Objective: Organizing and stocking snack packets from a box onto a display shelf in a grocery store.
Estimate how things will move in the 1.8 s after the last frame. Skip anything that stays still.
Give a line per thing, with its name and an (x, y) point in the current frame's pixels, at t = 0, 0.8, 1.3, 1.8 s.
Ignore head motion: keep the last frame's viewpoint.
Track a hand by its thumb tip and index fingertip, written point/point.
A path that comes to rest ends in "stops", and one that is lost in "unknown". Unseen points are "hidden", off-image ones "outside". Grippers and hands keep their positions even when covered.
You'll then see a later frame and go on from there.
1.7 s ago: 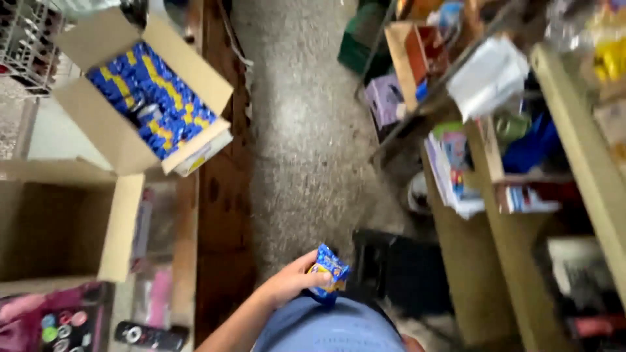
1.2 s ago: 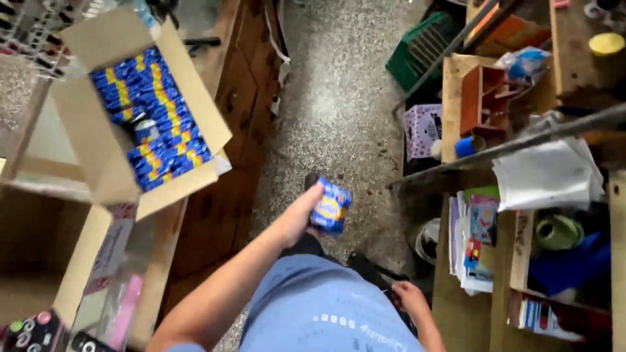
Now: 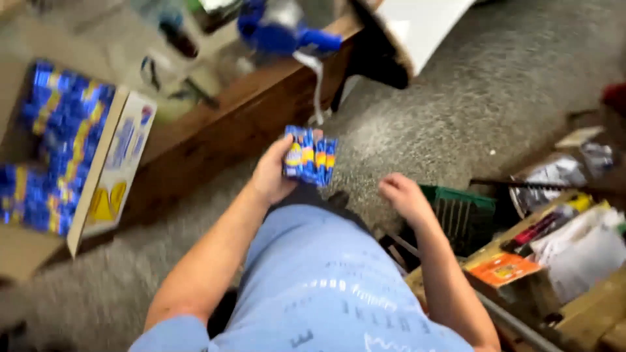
bunch of blue snack packets: (310, 156) (263, 139) (265, 121) (302, 80)
blue price label gun: (279, 27) (276, 29) (358, 36) (381, 33)
left hand: (299, 134)/(311, 138) (254, 137)/(255, 129) (264, 116)/(253, 109) (303, 77)/(290, 67)
right hand: (379, 189)/(378, 187) (303, 61)/(319, 48) (365, 86)/(362, 80) (388, 87)/(388, 85)

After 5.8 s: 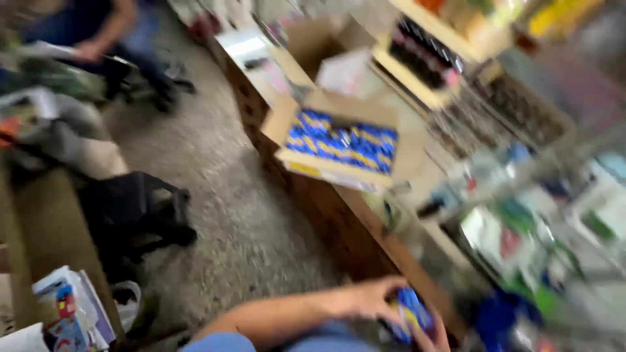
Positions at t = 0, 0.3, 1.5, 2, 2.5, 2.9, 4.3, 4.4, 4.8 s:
bunch of blue snack packets: (409, 315) (392, 322) (292, 129) (387, 244) outside outside hidden hidden outside
open cardboard box of blue snack packets: (340, 142) (340, 142) (342, 153) (399, 197) outside outside outside outside outside
left hand: (405, 325)/(416, 291) (394, 330)/(399, 322) (302, 139)/(291, 128) unknown

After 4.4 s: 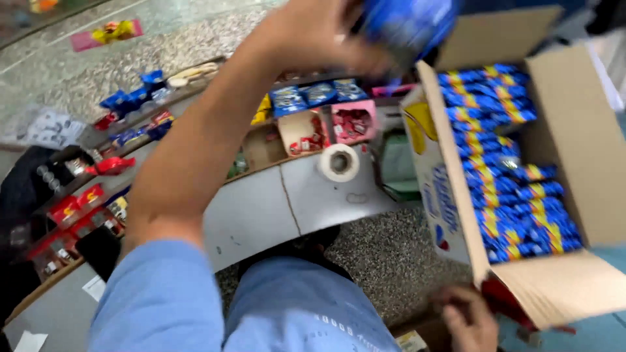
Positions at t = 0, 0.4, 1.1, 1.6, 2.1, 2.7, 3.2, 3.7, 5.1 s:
bunch of blue snack packets: (406, 27) (290, 225) (303, 184) (279, 177) (258, 172) (234, 160) (238, 77) (260, 87) (257, 76)
left hand: (384, 76)/outside (277, 245)/(276, 224) (259, 206)/(269, 162) (267, 205)/(262, 175) (253, 203)/(238, 171) (232, 171)/(216, 146) (239, 73)/(230, 65) (259, 86)/(253, 80) (246, 125)/(254, 111)
right hand: (447, 308)/(442, 297) (318, 256)/(324, 217) (302, 181)/(314, 155) (273, 180)/(281, 156) (252, 179)/(267, 157) (279, 233)/(285, 199) (337, 293)/(345, 286) (347, 315)/(357, 311) outside

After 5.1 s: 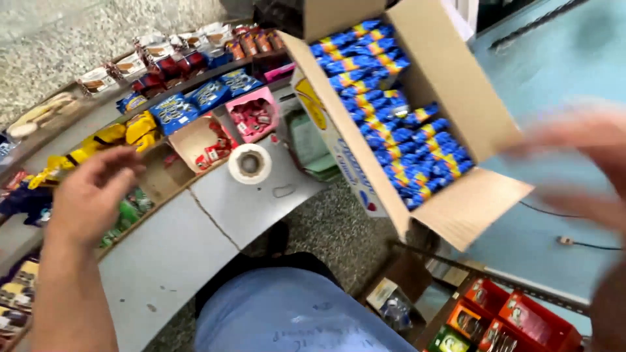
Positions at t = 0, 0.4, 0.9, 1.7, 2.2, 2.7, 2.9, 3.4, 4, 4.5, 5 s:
bunch of blue snack packets: hidden hidden hidden hidden hidden (385, 67) (414, 41) (318, 182) (140, 291) (127, 272) (152, 235)
single blue snack packet: hidden hidden hidden hidden hidden hidden hidden hidden (191, 253) (193, 268) (193, 268)
left hand: (131, 174)/(136, 155) (224, 264)/(230, 248) (232, 277)/(237, 259) (246, 282)/(247, 261) (242, 295)/(242, 271) (252, 286)/(255, 262) (282, 269)/(284, 240) (244, 294)/(239, 131) (120, 300)/(115, 282) (111, 280)/(97, 267) (151, 245)/(122, 237)
right hand: (503, 158)/(486, 114) (386, 124)/(358, 87) (391, 109)/(359, 82) (378, 94)/(377, 93) (376, 91)/(373, 87) (423, 59)/(416, 54) (453, 54)/(437, 46) (365, 164)/(345, 153) (168, 217)/(186, 212) (151, 233)/(152, 217) (150, 249)/(156, 211)

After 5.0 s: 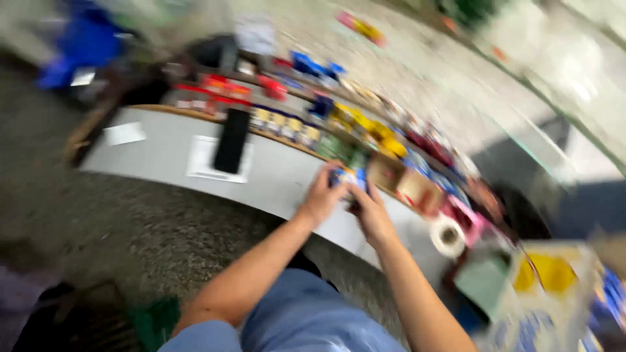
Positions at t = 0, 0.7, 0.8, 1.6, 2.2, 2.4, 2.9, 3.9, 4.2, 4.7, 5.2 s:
bunch of blue snack packets: (349, 179) (263, 212) (268, 212) (267, 202) (274, 193) (276, 194) (284, 192) (286, 190) (286, 192) (293, 196) (293, 198)
left hand: (346, 181)/(336, 161) (261, 206)/(265, 191) (265, 206)/(267, 187) (261, 197)/(260, 175) (261, 201)/(261, 174) (262, 203)/(260, 174) (271, 192)/(263, 166) (281, 197)/(280, 181) (278, 197)/(279, 183) (287, 201)/(286, 189) (288, 203)/(290, 193)
right hand: (348, 182)/(361, 175) (274, 202)/(271, 177) (267, 205)/(269, 177) (261, 205)/(278, 169) (279, 192)/(288, 170) (277, 193)/(283, 175) (285, 190)/(297, 173) (289, 192)/(291, 175) (283, 216)/(294, 182) (293, 215)/(306, 183) (296, 216)/(307, 162)

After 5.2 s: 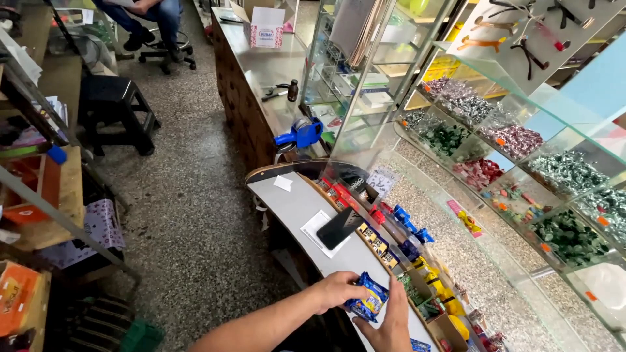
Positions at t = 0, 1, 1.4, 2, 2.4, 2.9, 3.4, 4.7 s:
bunch of blue snack packets: (367, 296) (364, 300) (363, 302) (381, 334) (394, 347) (388, 343) outside (438, 299)
left hand: (370, 292)/(369, 289) (373, 296)/(366, 292) (371, 297)/(366, 294) (385, 327)/(385, 322) (397, 341)/(395, 337) (391, 339)/(391, 333) outside (449, 300)/(435, 290)
right hand: (356, 317)/(391, 277) (356, 317)/(379, 275) (352, 320)/(377, 279) (386, 351)/(386, 340) outside outside outside outside

